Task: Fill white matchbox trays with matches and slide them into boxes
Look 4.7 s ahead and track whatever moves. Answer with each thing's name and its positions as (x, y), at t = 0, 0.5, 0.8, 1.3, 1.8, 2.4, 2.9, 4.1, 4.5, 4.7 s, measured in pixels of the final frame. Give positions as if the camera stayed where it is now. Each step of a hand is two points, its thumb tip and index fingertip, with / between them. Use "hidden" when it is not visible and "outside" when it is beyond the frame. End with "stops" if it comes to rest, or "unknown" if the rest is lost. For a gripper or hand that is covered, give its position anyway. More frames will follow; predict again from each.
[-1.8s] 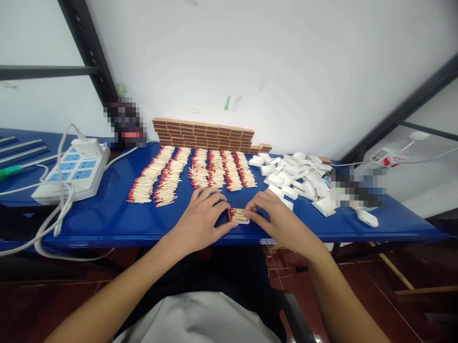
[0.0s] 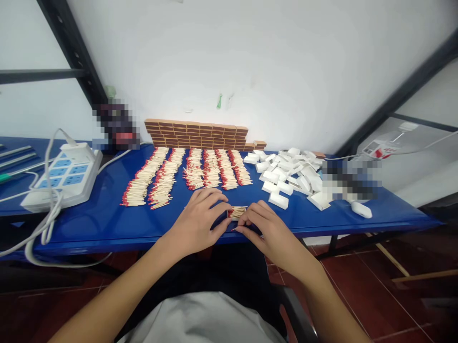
right hand: (240, 226)/(241, 229) (242, 216)/(243, 222) (242, 213)/(240, 216) (238, 215)/(224, 216) (242, 220)/(223, 220) (242, 217)/(228, 215) (246, 212)/(236, 209) (243, 213)/(239, 217) (246, 212)/(239, 212) (246, 204)/(242, 203)

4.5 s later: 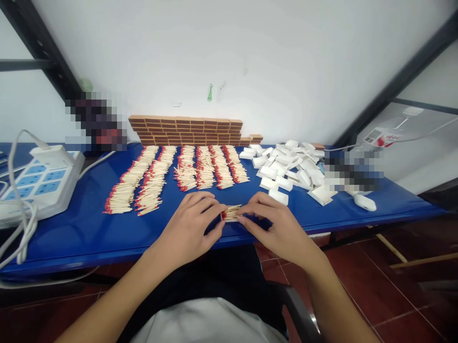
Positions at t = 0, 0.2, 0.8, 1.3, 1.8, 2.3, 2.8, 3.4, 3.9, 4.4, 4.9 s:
orange matchbox sleeve: hidden hidden hidden hidden hidden hidden hidden (191, 216) (198, 222) (201, 216) (207, 216)
left hand: (223, 219)/(231, 211) (223, 219)/(230, 212) (223, 219)/(231, 213) (223, 220)/(228, 209) (222, 220)/(227, 212) (222, 220)/(228, 214) (223, 220)/(228, 208) (196, 225)/(190, 204) (191, 235)/(207, 209) (204, 227)/(202, 215) (209, 229)/(210, 209)
right hand: (242, 215)/(235, 215) (242, 205)/(238, 204) (240, 206)/(239, 209) (240, 212)/(239, 218) (241, 211)/(229, 210) (245, 215)/(225, 215) (243, 209)/(229, 206) (232, 219)/(230, 207) (230, 226)/(228, 212) (233, 222)/(233, 211) (229, 228)/(228, 215)

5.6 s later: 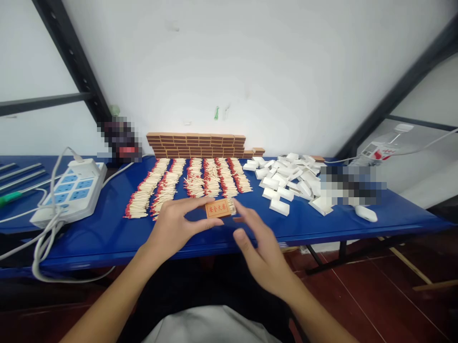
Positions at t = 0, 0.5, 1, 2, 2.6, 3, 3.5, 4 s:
orange matchbox sleeve: (218, 209) (226, 200) (267, 141) hidden hidden hidden hidden hidden
left hand: (221, 221)/(214, 200) (223, 226)/(219, 197) (210, 217)/(213, 211) (213, 218)/(215, 214) stops
right hand: (233, 229)/(231, 200) (233, 195)/(234, 190) (266, 139)/(271, 138) (251, 149)/(265, 151) (251, 150)/(264, 153) (257, 145)/(268, 151) (264, 159)/(273, 159) (267, 158)/(271, 155)

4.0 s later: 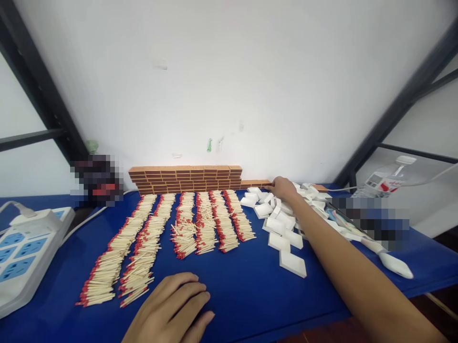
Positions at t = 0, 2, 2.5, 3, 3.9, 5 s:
orange matchbox sleeve: (250, 184) (247, 179) (259, 184) (197, 295) hidden (146, 305)
white matchbox tray: (293, 264) (293, 264) (293, 264) (267, 271) (219, 284) (225, 279)
right hand: (267, 188)/(270, 184) (249, 186)/(247, 182) (254, 193)/(259, 190) (219, 282)/(215, 256) (230, 303)/(234, 302) (239, 255)/(241, 259)

